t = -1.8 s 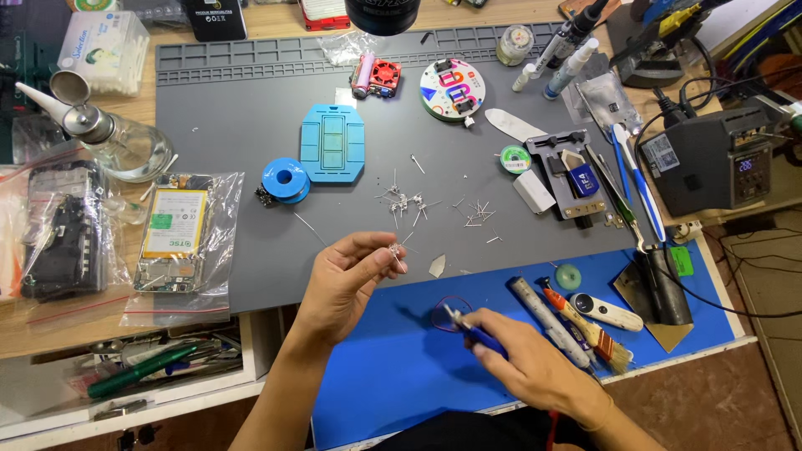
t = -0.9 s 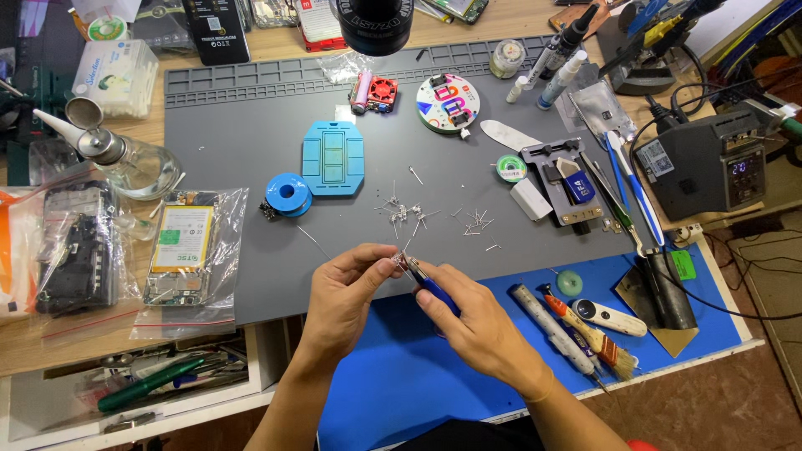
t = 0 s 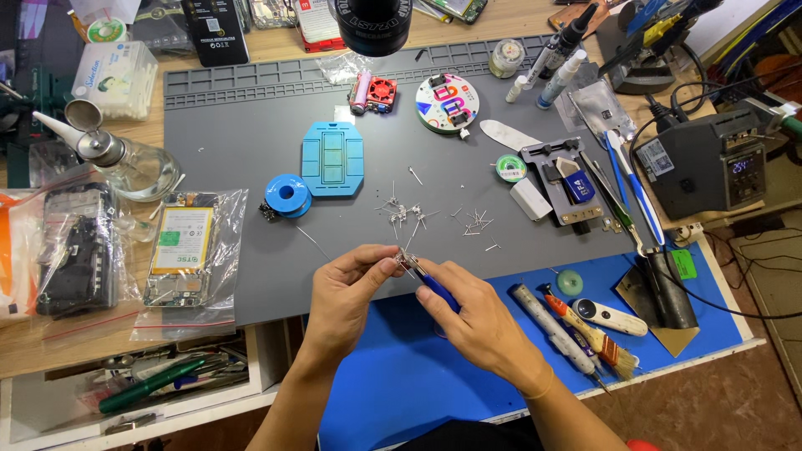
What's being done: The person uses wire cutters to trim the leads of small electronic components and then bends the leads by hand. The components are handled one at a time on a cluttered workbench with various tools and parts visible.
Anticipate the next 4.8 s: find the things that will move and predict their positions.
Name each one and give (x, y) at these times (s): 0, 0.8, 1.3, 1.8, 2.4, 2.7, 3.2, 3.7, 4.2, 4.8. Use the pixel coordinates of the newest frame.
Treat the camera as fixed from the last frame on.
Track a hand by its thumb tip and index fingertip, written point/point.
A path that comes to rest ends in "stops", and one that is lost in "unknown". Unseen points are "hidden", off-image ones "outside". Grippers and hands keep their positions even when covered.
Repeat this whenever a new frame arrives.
blue-handled wire cutters: (432, 284) (432, 284) (423, 289) (419, 279) (447, 270) (440, 279) (439, 289) (441, 292) stops
small component with wire leads: (400, 259) (401, 259) (390, 274) (386, 265) (363, 245) (376, 254) (392, 266) (399, 275) stops
left hand: (393, 263)/(398, 250) (395, 263)/(399, 251) (389, 267)/(395, 264) (384, 256)/(388, 254) (355, 248)/(362, 231) (370, 259)/(370, 241) (390, 278)/(382, 249) (398, 287)/(394, 263) (399, 287)/(397, 267) (398, 288)/(398, 268)
right hand: (421, 290)/(407, 260) (422, 287)/(408, 259) (404, 293)/(416, 271) (401, 288)/(413, 257) (431, 277)/(445, 244) (421, 288)/(434, 248) (419, 298)/(431, 256) stops

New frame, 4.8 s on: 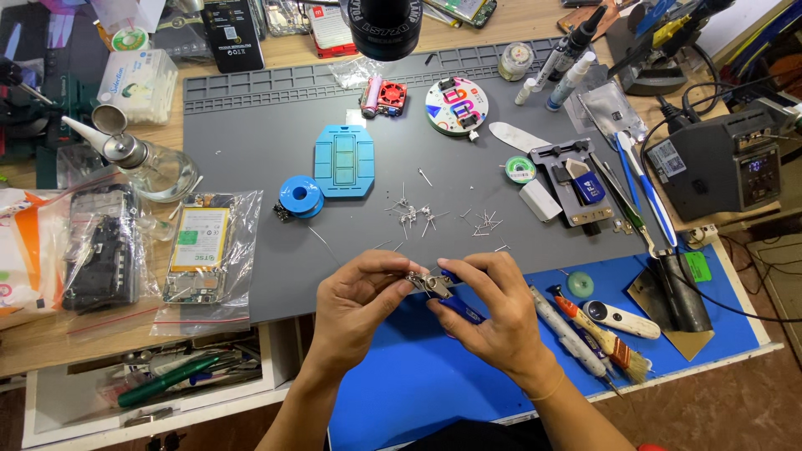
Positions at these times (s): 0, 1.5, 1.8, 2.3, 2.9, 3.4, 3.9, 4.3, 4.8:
blue-handled wire cutters: (451, 296) (432, 284) (431, 283) (443, 273) (445, 276) (446, 280) stops
small component with wire leads: (412, 278) (400, 283) (397, 280) (402, 268) (404, 264) (406, 270) stops
left hand: (408, 286)/(408, 267) (398, 268)/(403, 267) (395, 265)/(401, 264) (396, 273)/(401, 255) (397, 270)/(402, 253) (398, 274)/(404, 259) stops
right hand: (432, 301)/(444, 260) (414, 289)/(422, 265) (415, 284)/(423, 263) (419, 282)/(423, 243) (423, 283)/(431, 241) (424, 285)/(431, 247) (422, 287)/(431, 249) stops

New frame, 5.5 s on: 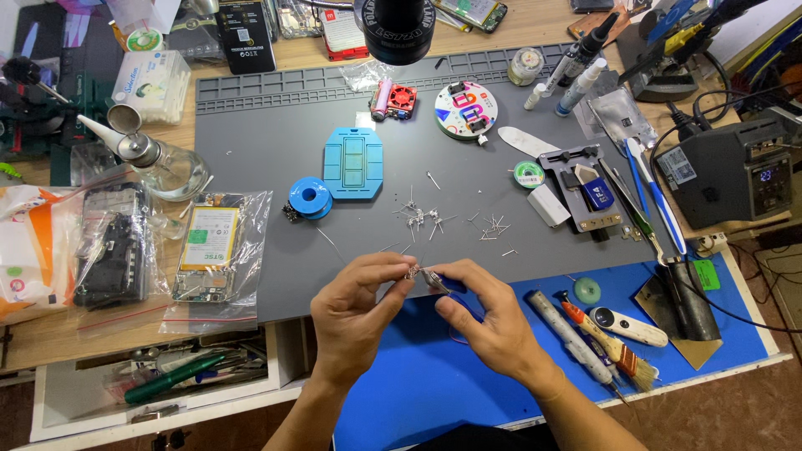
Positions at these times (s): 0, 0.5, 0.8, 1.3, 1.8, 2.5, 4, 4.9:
blue-handled wire cutters: (451, 291) (440, 294) (441, 294) (452, 294) (458, 296) (456, 317) (499, 324) (499, 324)
small component with wire leads: (412, 271) (416, 272) (417, 272) (412, 276) (425, 286) hidden (433, 253) (432, 253)
left hand: (410, 285)/(407, 272) (413, 285)/(412, 276) (414, 283)/(413, 276) (422, 289)/(409, 249) (423, 279)/(427, 273) (427, 203)/(419, 204) (422, 253)/(425, 244) (425, 259)/(427, 253)
right hand: (438, 302)/(425, 275) (442, 298)/(418, 287) (440, 296)/(416, 289) (436, 297)/(435, 285) (436, 302)/(453, 281) (439, 334)/(448, 303) (440, 255)/(435, 234) (440, 253)/(436, 243)

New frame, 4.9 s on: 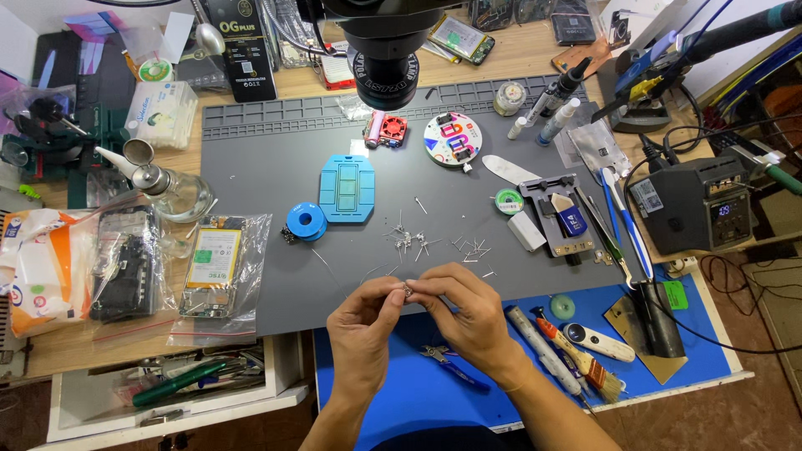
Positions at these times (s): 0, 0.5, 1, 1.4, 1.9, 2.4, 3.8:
small component with wire leads: (407, 291) (405, 293) (410, 297) (408, 292) (409, 299) (411, 306) (405, 308)
left hand: (401, 295)/(403, 290) (398, 303)/(393, 293) (406, 308)/(405, 296) (405, 303)/(405, 294) (407, 306)/(405, 293) (405, 312)/(410, 302) (398, 315)/(405, 303)
right hand: (414, 292)/(410, 284) (411, 302)/(404, 280) (418, 300)/(413, 291) (412, 298)/(410, 286) (414, 304)/(411, 294) (416, 311)/(411, 300) (413, 310)/(407, 312)

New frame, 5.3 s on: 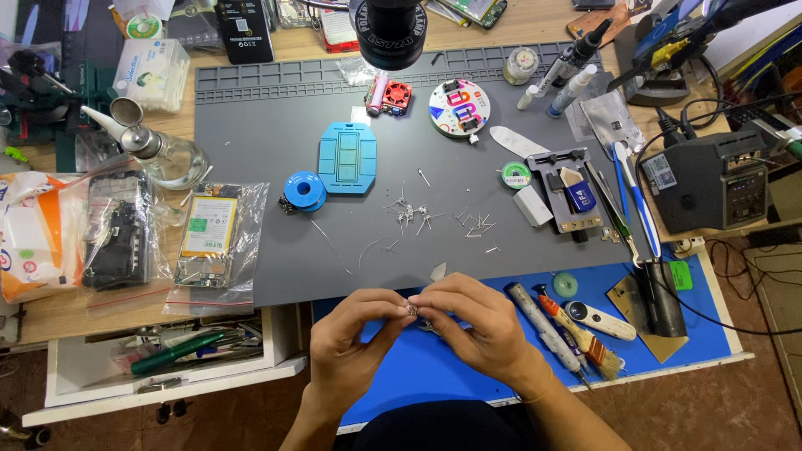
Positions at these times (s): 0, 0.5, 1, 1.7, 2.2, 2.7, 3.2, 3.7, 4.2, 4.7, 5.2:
small component with wire leads: (412, 309) (413, 318) (410, 312) (411, 309) (409, 315) (430, 319) (434, 326) (432, 330) (428, 303) (423, 301) (419, 283)
left hand: (409, 318)/(404, 312) (410, 321)/(405, 311) (408, 319)/(400, 312) (408, 317)/(406, 309) (406, 319)/(401, 323) (426, 322)/(424, 324) (431, 332)/(427, 337) (429, 332)/(425, 347) (421, 304)/(425, 302) (413, 297)/(417, 299) (406, 278)/(414, 276)
right hand: (422, 312)/(415, 299) (420, 318)/(416, 307) (418, 312)/(412, 300) (417, 316)/(418, 306) (414, 324)/(413, 312) (436, 326)/(436, 308) (439, 332)/(440, 323) (436, 335)/(436, 325) (433, 314)/(429, 292) (427, 309)/(429, 297) (419, 293)/(420, 273)

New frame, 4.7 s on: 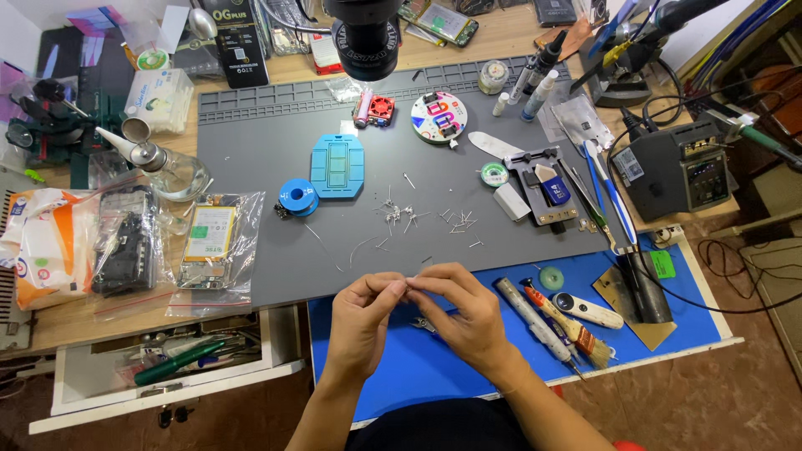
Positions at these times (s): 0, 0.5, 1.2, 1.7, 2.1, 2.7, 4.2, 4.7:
small component with wire leads: (407, 287) (406, 273) (429, 182) stops
small component with wire leads: (412, 215) (412, 215) (412, 215) (411, 214) (429, 208) (443, 204) (405, 220) (398, 235)
left hand: (400, 286)/(403, 288) (394, 272)/(402, 270) (337, 211)/(344, 202) (339, 217)/(345, 206) (395, 219)/(400, 209) (399, 195)/(403, 194) (385, 223)/(397, 213) (389, 230)/(403, 219)
right hand: (412, 293)/(412, 281) (405, 281)/(405, 263) (433, 179)/(428, 166) (417, 218)/(422, 215) (437, 214)/(436, 215) (447, 219)/(452, 206) (429, 225)/(420, 219) (418, 239)/(407, 236)

